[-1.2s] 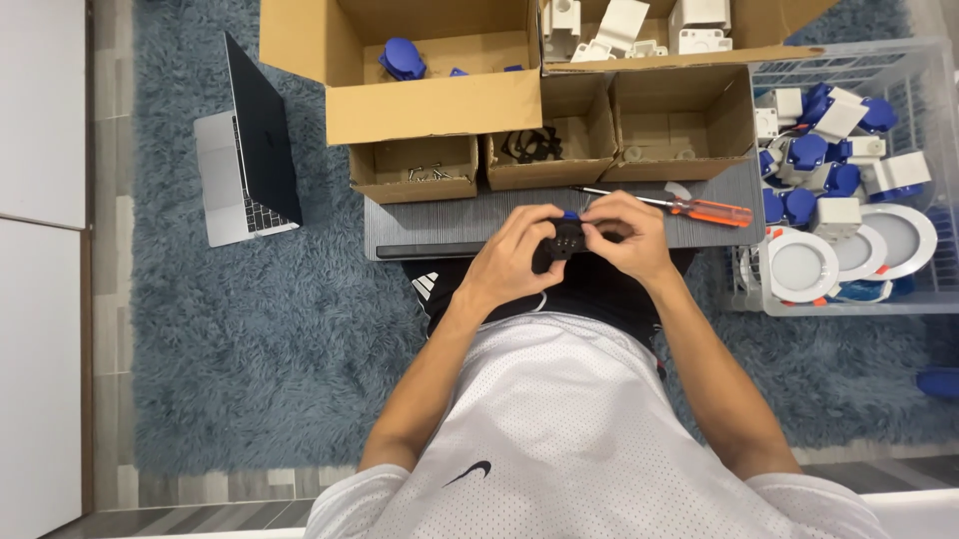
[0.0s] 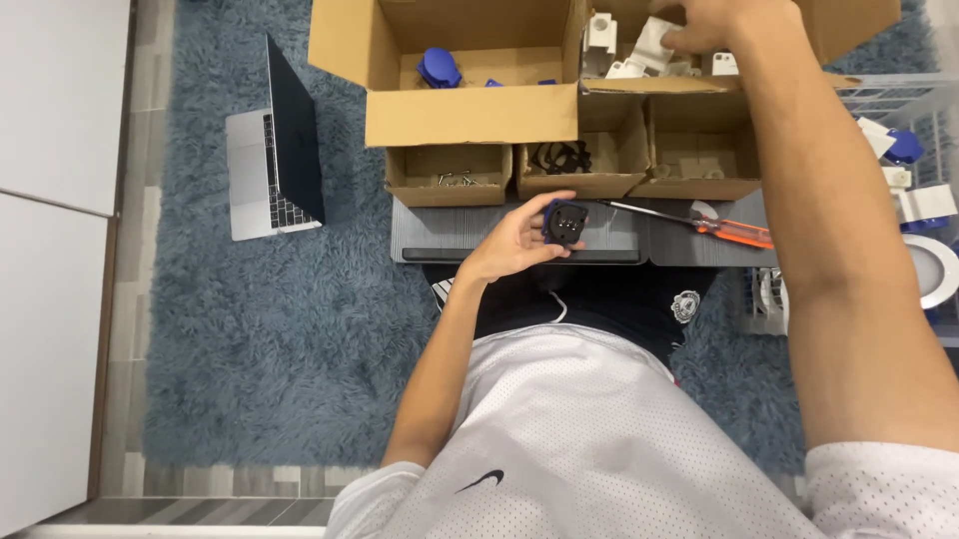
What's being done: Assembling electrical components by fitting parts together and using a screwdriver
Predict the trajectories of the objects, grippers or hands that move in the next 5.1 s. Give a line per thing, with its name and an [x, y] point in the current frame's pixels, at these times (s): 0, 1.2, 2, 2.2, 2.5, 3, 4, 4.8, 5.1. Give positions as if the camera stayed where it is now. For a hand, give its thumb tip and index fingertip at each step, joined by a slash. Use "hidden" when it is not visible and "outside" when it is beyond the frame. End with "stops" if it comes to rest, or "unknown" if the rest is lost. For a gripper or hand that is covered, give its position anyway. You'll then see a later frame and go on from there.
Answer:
blue and black socket: [565, 222] [567, 221] [539, 225] [533, 227] [540, 241] [548, 247] [571, 261] stops
white plastic socket housing: [655, 42] [785, 171] [607, 220] [588, 220] [581, 218] stops
left hand: [565, 253]/[576, 197] [566, 252]/[574, 190] [533, 254]/[540, 190] [522, 257]/[533, 191] [541, 286]/[528, 204] [559, 288]/[522, 216] [583, 302]/[547, 243] [577, 295]/[542, 241] [578, 293]/[546, 241]
right hand: [668, 41]/[689, 16] [809, 196]/[826, 128] [584, 247]/[608, 199] [570, 248]/[595, 197] [565, 247]/[586, 194] [585, 255]/[600, 217] [588, 277]/[584, 289] stops

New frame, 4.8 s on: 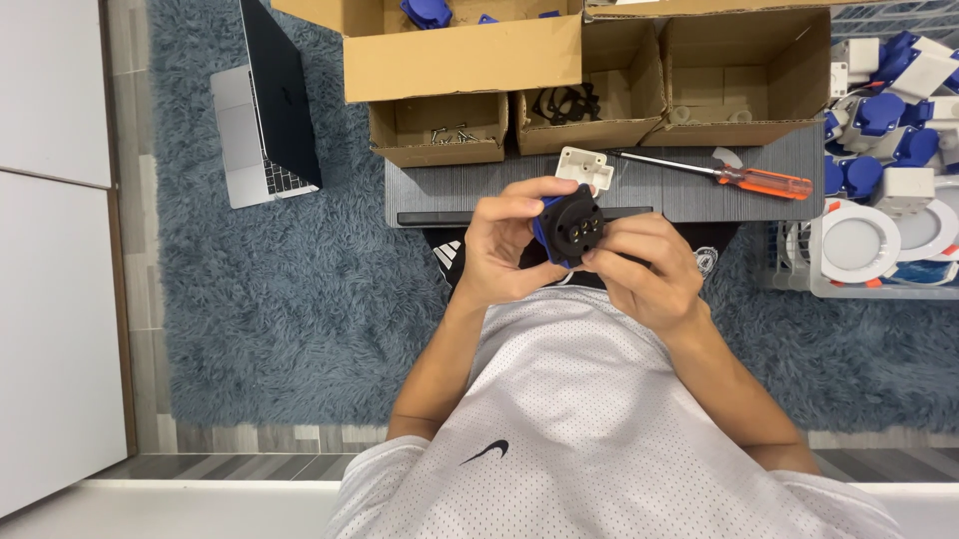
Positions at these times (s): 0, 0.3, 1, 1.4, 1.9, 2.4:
blue and black socket: [569, 228] [571, 226] [570, 234] [525, 184] [559, 178] [588, 186]
left hand: [578, 264]/[538, 206] [580, 262]/[542, 205] [584, 285]/[544, 202] [495, 195]/[508, 154] [573, 203]/[551, 146] [589, 206]/[590, 168]
right hand: [588, 243]/[581, 256] [590, 242]/[583, 255] [628, 244]/[624, 228] [668, 156]/[663, 156] [579, 201]/[596, 145] [584, 198]/[598, 158]

